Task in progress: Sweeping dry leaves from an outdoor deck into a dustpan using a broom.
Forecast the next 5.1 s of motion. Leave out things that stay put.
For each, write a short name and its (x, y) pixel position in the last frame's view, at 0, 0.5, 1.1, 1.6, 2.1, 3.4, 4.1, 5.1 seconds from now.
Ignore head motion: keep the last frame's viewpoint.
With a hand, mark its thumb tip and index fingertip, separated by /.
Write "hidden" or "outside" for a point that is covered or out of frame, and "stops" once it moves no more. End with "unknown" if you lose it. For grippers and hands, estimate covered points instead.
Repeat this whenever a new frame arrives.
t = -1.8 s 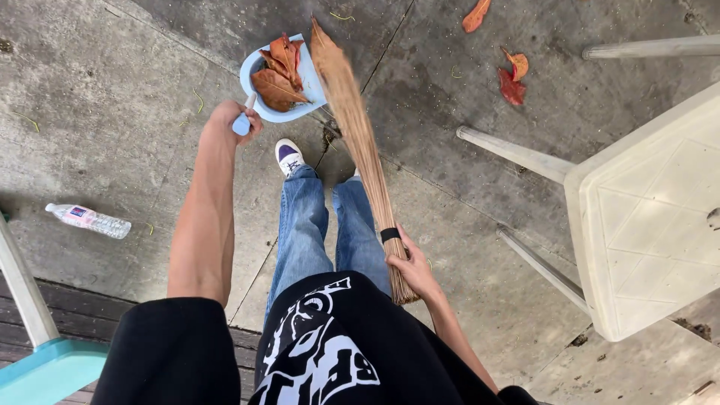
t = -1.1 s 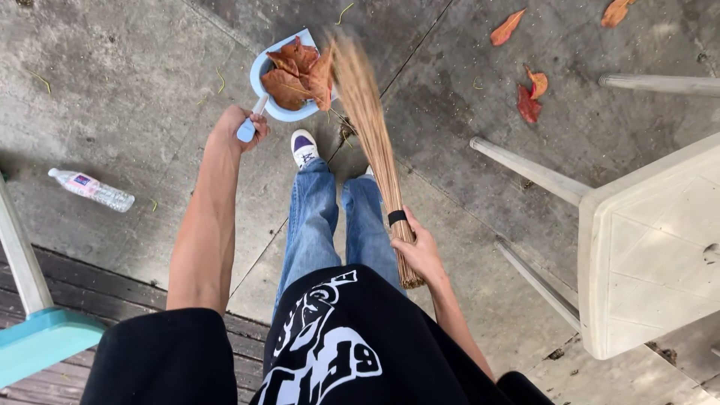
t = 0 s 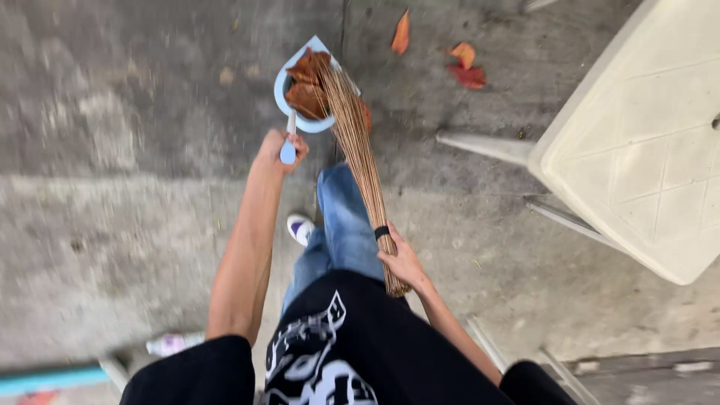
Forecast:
light blue long-handled dustpan: (312, 88) (374, 27) (382, 16) (385, 9) (376, 10) outside outside outside
brown stick broom: (363, 169) (447, 107) (452, 112) (402, 92) (383, 94) (432, 44) outside outside
bunch of brown dry leaves: (307, 87) (375, 24) (384, 12) (383, 6) (376, 6) outside outside outside
broad orange-brown leaf: (362, 116) (362, 116) (362, 116) (429, 11) (396, 33) (435, 10) outside outside
narrow orange leaf: (401, 34) (441, 18) (430, 27) hidden hidden hidden hidden hidden
small orange leaf: (464, 53) (464, 53) (466, 48) outside outside outside outside outside
dark red leaf: (468, 77) (468, 77) (444, 75) (407, 29) (387, 49) (396, 46) outside outside
left hand: (294, 139)/(295, 139) (340, 54)/(342, 53) (343, 14)/(352, 17) (347, 7)/(354, 8) (345, 4)/(349, 3) (369, 19)/(371, 16) outside outside
right hand: (382, 258)/(391, 223) (430, 190)/(448, 165) (407, 156)/(425, 151) (339, 153)/(375, 144) (327, 145)/(358, 141) (451, 123)/(451, 99) (536, 48)/(566, 8) outside

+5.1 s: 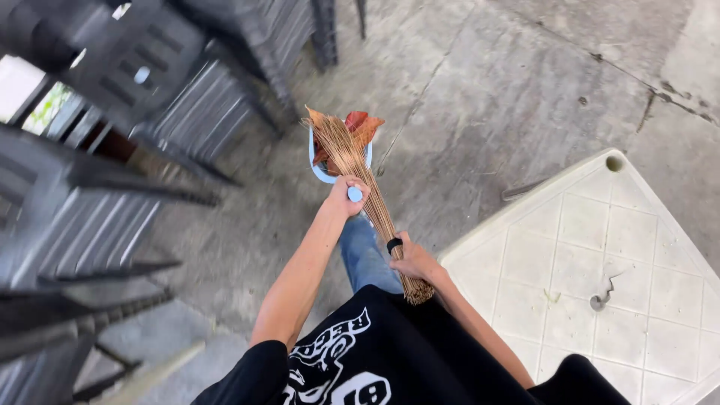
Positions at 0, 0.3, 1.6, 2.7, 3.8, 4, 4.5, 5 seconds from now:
light blue long-handled dustpan: (339, 150) (407, 37) outside outside outside outside outside outside
brown stick broom: (371, 202) (429, 88) outside outside outside outside outside outside
bunch of brown dry leaves: (326, 154) (390, 47) outside outside outside outside outside outside
broad orange-brown leaf: (366, 130) (434, 36) outside outside outside outside hidden hidden
small orange leaf: (316, 118) (389, 9) outside outside outside hidden hidden hidden
dark red leaf: (356, 120) (432, 6) outside outside outside outside hidden hidden
left hand: (358, 174)/(350, 179) (414, 73)/(406, 75) outside outside outside outside outside outside
right hand: (393, 261)/(400, 232) (436, 149)/(447, 130) outside outside outside outside outside outside

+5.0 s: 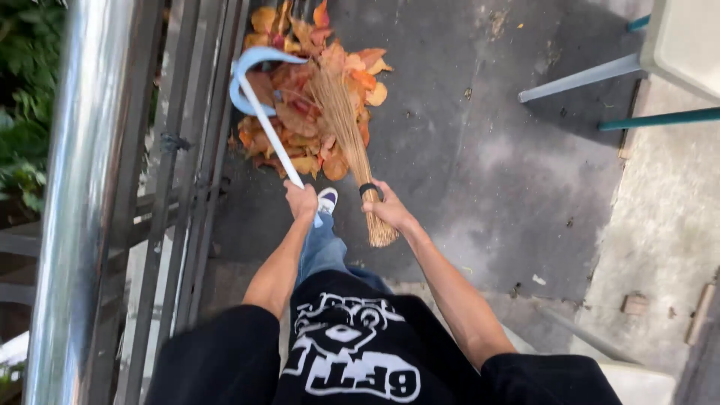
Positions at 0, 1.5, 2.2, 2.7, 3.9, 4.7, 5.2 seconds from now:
light blue long-handled dustpan: (266, 81) outside outside outside outside outside outside
brown stick broom: (352, 152) outside outside outside outside outside outside
left hand: (306, 180)/(294, 181) outside/(430, 404) outside outside outside outside outside
right hand: (363, 207)/(370, 177) outside outside outside outside outside outside

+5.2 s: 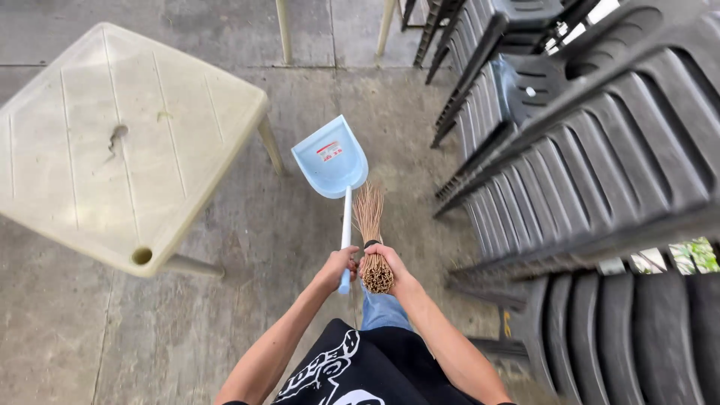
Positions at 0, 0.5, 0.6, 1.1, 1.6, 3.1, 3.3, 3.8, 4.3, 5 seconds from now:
light blue long-handled dustpan: (331, 158) (314, 24) (298, 7) outside outside outside outside outside outside outside
brown stick broom: (370, 231) (356, 74) (345, 53) outside outside outside outside outside outside outside
left hand: (354, 247)/(354, 258) (340, 102)/(340, 111) (332, 84)/(331, 95) (254, 4)/(252, 12) outside outside outside outside outside outside
right hand: (370, 250)/(364, 256) (357, 88)/(355, 95) (346, 65)/(344, 71) outside outside outside outside outside outside outside

